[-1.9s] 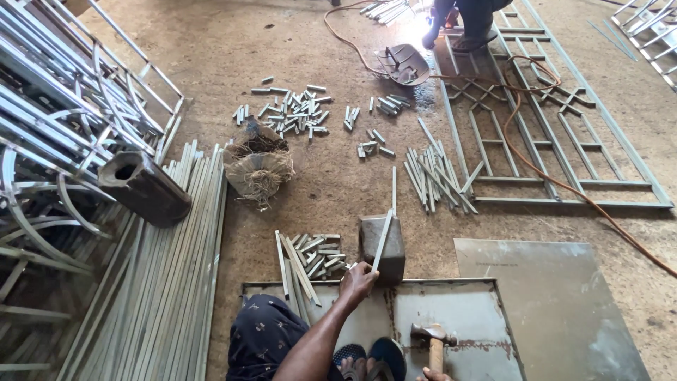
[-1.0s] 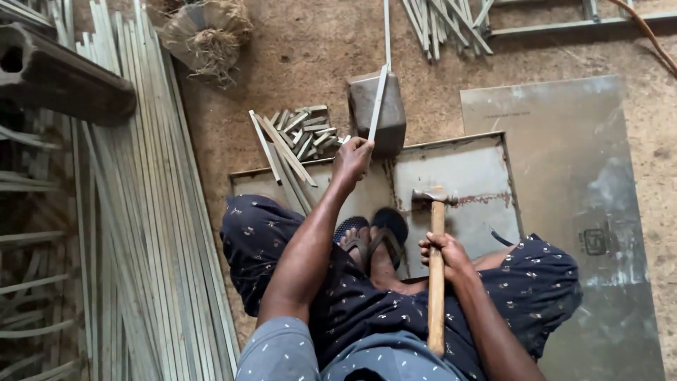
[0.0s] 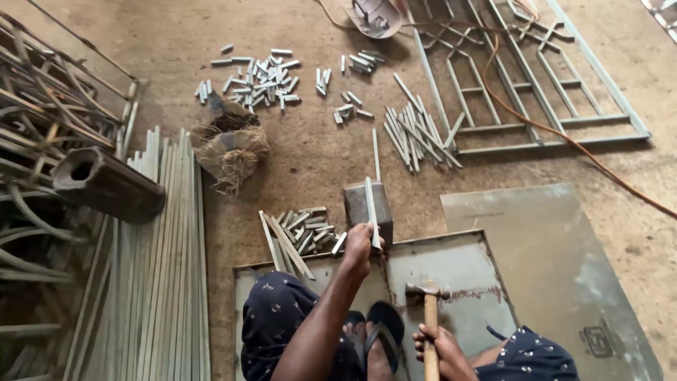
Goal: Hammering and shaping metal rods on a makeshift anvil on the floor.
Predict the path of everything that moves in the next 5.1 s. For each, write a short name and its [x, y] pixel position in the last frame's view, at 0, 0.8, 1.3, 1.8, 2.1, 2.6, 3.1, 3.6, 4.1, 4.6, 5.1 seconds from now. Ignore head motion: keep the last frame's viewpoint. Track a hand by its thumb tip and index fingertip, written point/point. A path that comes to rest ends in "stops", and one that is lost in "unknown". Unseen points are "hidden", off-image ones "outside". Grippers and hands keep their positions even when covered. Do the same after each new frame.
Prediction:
ball-peen hammer with wooden handle: [432, 337] [430, 335] [432, 347] [437, 353] [437, 353] [436, 353] [439, 354] [437, 351] [421, 257] [424, 269] [426, 270]
short square metal rod: [372, 214] [373, 213] [373, 212] [370, 201] [371, 201] [367, 227] [369, 226] [349, 230] [357, 231] stops
left hand: [370, 222]/[377, 228] [372, 222]/[377, 232] [373, 224]/[379, 228] [367, 208]/[379, 211] [366, 206]/[378, 210] [368, 248]/[371, 256] [372, 232]/[374, 239] [337, 244]/[337, 240] stops
right hand: [422, 324]/[422, 328] [422, 323]/[423, 328] [423, 323]/[422, 332] [425, 324]/[428, 327] [426, 325]/[429, 327] [426, 324]/[428, 326] [425, 328]/[429, 329] [419, 331]/[425, 325] [415, 266]/[427, 251] [412, 269]/[422, 253] [410, 267]/[415, 253]

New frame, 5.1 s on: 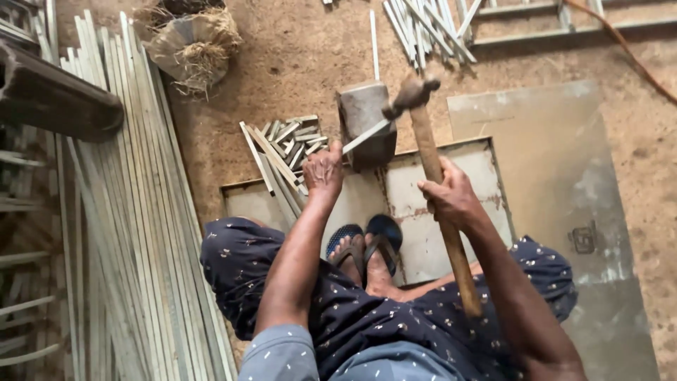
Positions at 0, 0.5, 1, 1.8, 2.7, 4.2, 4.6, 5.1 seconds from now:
ball-peen hammer with wooden handle: [436, 188] [450, 182] [443, 206] [455, 187] [424, 160] [445, 240] [435, 242] [429, 240]
short square metal rod: [354, 143] [353, 140] [354, 141] [355, 136] [362, 141] [357, 134] [357, 137] [352, 124]
left hand: [331, 156]/[331, 153] [331, 154]/[331, 150] [331, 152]/[331, 148] [353, 147]/[349, 151] [359, 150]/[356, 155] [361, 144]/[351, 139] [357, 147]/[356, 147] [355, 145]/[347, 139]
right hand: [418, 185]/[424, 169] [430, 186]/[438, 173] [425, 192]/[430, 183] [438, 199]/[448, 179] [417, 174]/[424, 152] [433, 244]/[436, 243] [425, 241]/[426, 246] [417, 241]/[419, 247]

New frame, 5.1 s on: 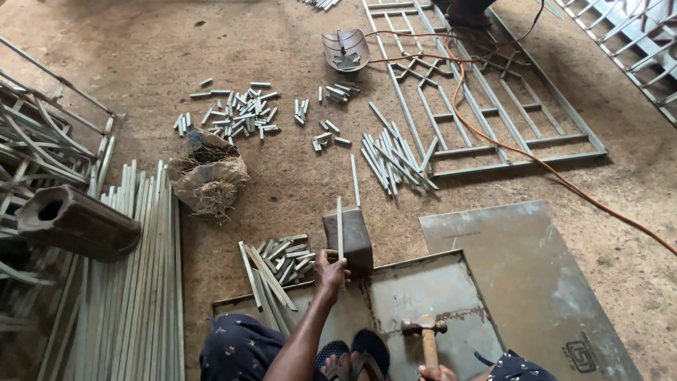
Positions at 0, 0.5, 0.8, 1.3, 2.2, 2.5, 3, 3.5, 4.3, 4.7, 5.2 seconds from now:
ball-peen hammer with wooden handle: [432, 358] [429, 356] [433, 358] [436, 363] outside outside outside outside [381, 259] [394, 219] [408, 196]
short square metal rod: [341, 241] [340, 238] [340, 238] [341, 231] [344, 232] [343, 222] [349, 227] [350, 239] [348, 247] [352, 247] [352, 252]
left hand: [344, 259]/[337, 255] [343, 262]/[344, 268] [339, 260]/[342, 263] [340, 256]/[342, 258] [346, 246]/[349, 246] [339, 226]/[347, 228] [346, 243]/[354, 245] [354, 264]/[349, 260] [352, 256]/[358, 262] [354, 264]/[359, 270] [355, 271]/[361, 279]
right hand: [419, 359]/[423, 367] [418, 360]/[421, 369] [423, 359]/[425, 365] [426, 356]/[428, 363] [427, 354]/[430, 363] [430, 353]/[431, 358] [428, 353]/[429, 356] [419, 361]/[424, 361] [384, 272]/[388, 257] [387, 250]/[396, 243] [387, 219]/[401, 211]

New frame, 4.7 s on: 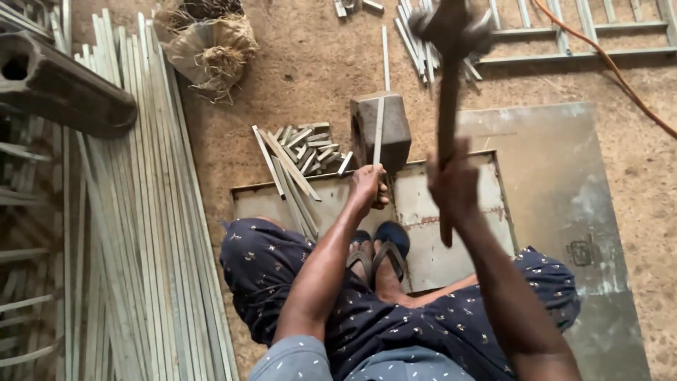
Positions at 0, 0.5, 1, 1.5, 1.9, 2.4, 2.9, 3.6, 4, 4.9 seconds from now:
ball-peen hammer with wooden handle: [447, 116] [486, 86] [457, 235] [441, 273] [440, 262] [454, 259] [435, 144] [428, 166] [520, 108] [455, 290]
short square metal rod: [378, 146] [377, 152] [381, 142] [392, 86] [382, 146] [382, 159] [384, 162] [384, 159] [380, 152] [388, 151]
left hand: [378, 165]/[383, 172] [379, 173]/[383, 181] [380, 164]/[371, 148] [400, 99]/[395, 94] [387, 147]/[386, 158] [380, 174]/[383, 186] [384, 174]/[387, 187] [384, 172]/[382, 183] [376, 168]/[378, 175] [385, 168]/[379, 162]
right hand: [432, 153]/[444, 147] [449, 115]/[470, 106] [438, 224]/[442, 214] [432, 276]/[432, 276] [429, 256]/[430, 259] [440, 249]/[443, 241] [442, 161]/[452, 143] [430, 187]/[436, 169] [491, 144]/[511, 135] [442, 278]/[443, 276]

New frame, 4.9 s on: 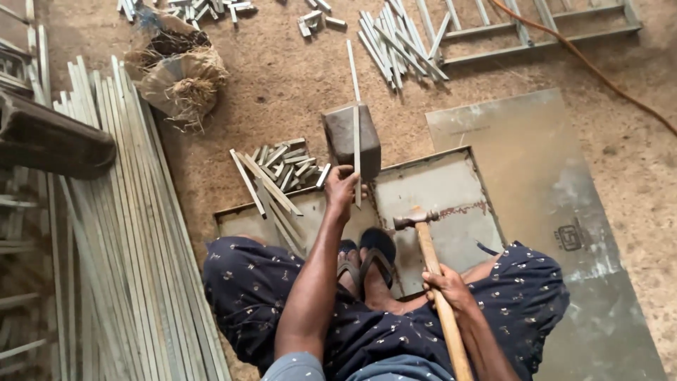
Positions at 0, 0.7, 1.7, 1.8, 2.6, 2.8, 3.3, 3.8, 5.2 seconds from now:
ball-peen hammer with wooden handle: [437, 284] [435, 287] [435, 288] [435, 288] [433, 284] [440, 258] [393, 165] [441, 285] [442, 284]
short square metal rod: [358, 156] [361, 131] [357, 127] [357, 128] [360, 149] [360, 152] [360, 160] [378, 169] hidden
left hand: [356, 172]/[350, 167] [355, 137]/[365, 142] [350, 132]/[358, 142] [347, 134]/[355, 142] [365, 175]/[350, 173] [359, 170]/[359, 174] [358, 175]/[363, 186] [384, 188]/[384, 185] [330, 193]/[327, 183]
right hand: [423, 273]/[425, 271] [422, 270]/[423, 269] [422, 271]/[424, 270] [422, 271]/[424, 270] [418, 272]/[421, 268] [425, 263]/[428, 251] [407, 188]/[414, 174] [426, 272]/[428, 268] [409, 196]/[413, 191]

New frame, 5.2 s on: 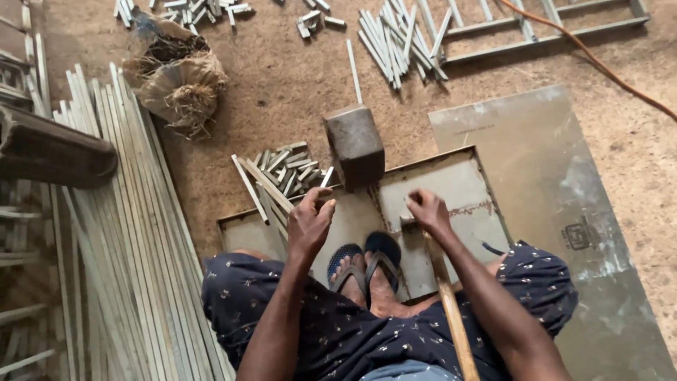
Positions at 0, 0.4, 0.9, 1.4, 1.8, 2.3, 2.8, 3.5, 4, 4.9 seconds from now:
ball-peen hammer with wooden handle: [444, 286] [443, 293] [442, 269] [439, 268] [443, 275] [446, 283] [453, 244] [440, 145] [432, 180] [437, 125]
short square metal rod: hidden hidden [277, 223] [274, 218] [252, 196] [349, 164] [358, 163] [366, 169] [360, 164] [363, 160]
left hand: [329, 200]/[327, 189] [238, 180]/[237, 170] [281, 221]/[263, 218] [283, 230]/[274, 235] [260, 213]/[263, 221] [348, 169]/[354, 176] [357, 182]/[363, 187] [362, 183]/[366, 189] [365, 184]/[361, 188] [364, 181]/[368, 196]
right hand: [409, 198]/[413, 193] [425, 247]/[433, 236] [420, 245]/[431, 225] [415, 239]/[427, 220] [420, 239]/[432, 225] [431, 263]/[433, 260] [441, 252]/[444, 232] [428, 160]/[435, 138] [426, 196]/[428, 173] [424, 156]/[434, 142]

